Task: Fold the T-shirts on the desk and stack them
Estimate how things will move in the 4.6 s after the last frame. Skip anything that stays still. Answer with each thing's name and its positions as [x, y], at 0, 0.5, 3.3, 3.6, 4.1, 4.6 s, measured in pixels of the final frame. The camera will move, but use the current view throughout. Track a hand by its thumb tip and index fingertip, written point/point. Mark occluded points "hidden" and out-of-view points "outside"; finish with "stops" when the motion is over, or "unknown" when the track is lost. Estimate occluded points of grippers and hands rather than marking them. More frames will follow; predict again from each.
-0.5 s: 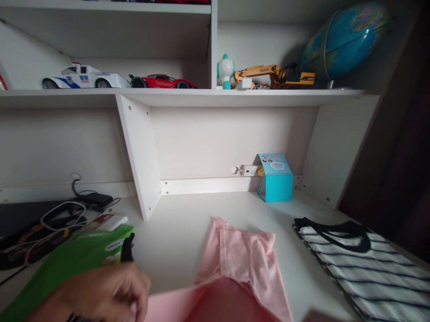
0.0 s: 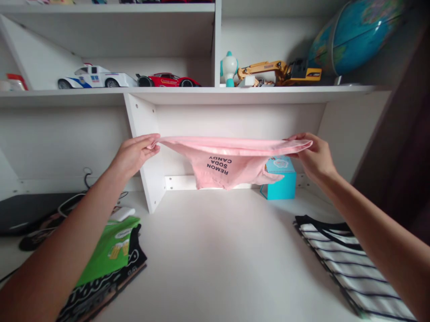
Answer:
pink T-shirt with lettering: [225, 161] [231, 255] [246, 253] [242, 252] [237, 254] [230, 257]
left hand: [155, 136]/[160, 136] [179, 264]/[184, 261] [211, 209]/[210, 200] [214, 209]/[214, 200] [216, 212]/[217, 204] [207, 201]/[207, 194]
right hand: [294, 141]/[288, 140] [309, 250]/[300, 248] unknown

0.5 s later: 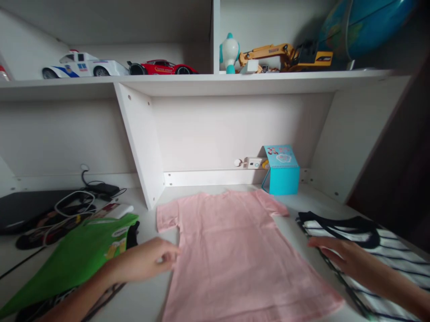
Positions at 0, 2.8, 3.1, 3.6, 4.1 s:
pink T-shirt with lettering: [232, 255] [247, 250] [243, 249] [238, 252] [231, 255]
left hand: [177, 266]/[182, 262] [211, 205]/[210, 197] [214, 206]/[214, 196] [216, 209]/[217, 201] [207, 198]/[207, 191]

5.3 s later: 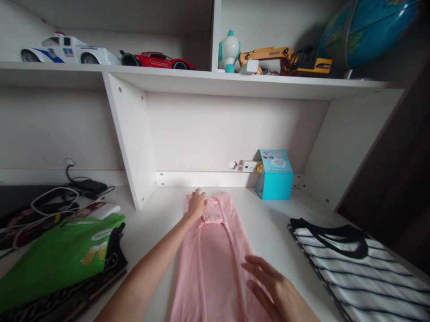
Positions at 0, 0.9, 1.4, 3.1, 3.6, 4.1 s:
pink T-shirt with lettering: [215, 259] [216, 272] [222, 279] [236, 264] [235, 250] [244, 255]
left hand: [208, 202]/[211, 196] outside/[216, 303] [168, 299]/[171, 301] outside/[251, 311] [218, 240]/[213, 220] unknown

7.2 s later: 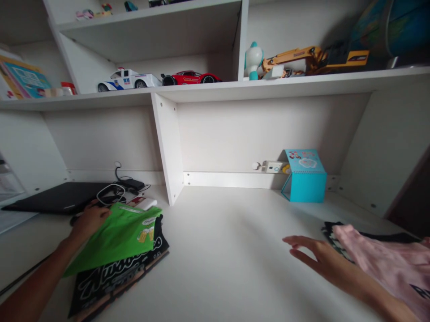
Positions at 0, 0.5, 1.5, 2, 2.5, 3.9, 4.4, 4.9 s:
green T-shirt with beer mug print: [120, 236] [176, 256] [221, 275] [231, 179] [270, 269] [255, 209] [252, 243] [252, 243]
left hand: [113, 209]/[112, 215] [207, 274]/[217, 263] [218, 273]/[213, 284] [193, 159]/[198, 158] [205, 238]/[201, 239] [188, 215]/[194, 215] [195, 258]/[200, 254] [213, 203]/[208, 198]
right hand: [292, 253]/[285, 242] [262, 254]/[252, 243] [243, 295]/[244, 299] [328, 181]/[307, 169] unknown

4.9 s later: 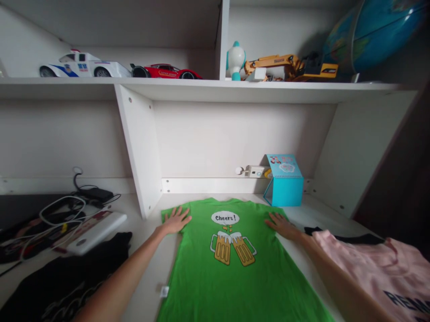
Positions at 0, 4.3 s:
green T-shirt with beer mug print: [235, 261] [243, 273]
left hand: [193, 217]/[188, 209] [221, 222]/[218, 212]
right hand: [266, 220]/[269, 216] [260, 203]/[264, 200]

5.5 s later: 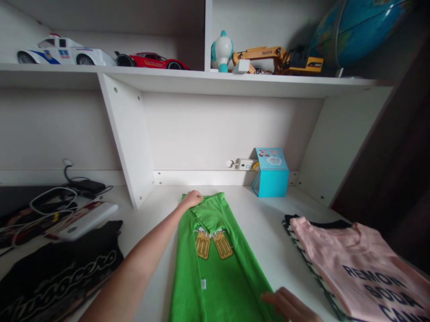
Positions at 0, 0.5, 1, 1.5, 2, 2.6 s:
green T-shirt with beer mug print: [215, 261] [217, 250] [215, 262] [215, 262] [219, 287] [221, 246]
left hand: [202, 200]/[204, 201] [227, 193]/[227, 194] [229, 201]/[225, 192] outside/[219, 266] [161, 307]/[169, 297] [194, 214]/[196, 208]

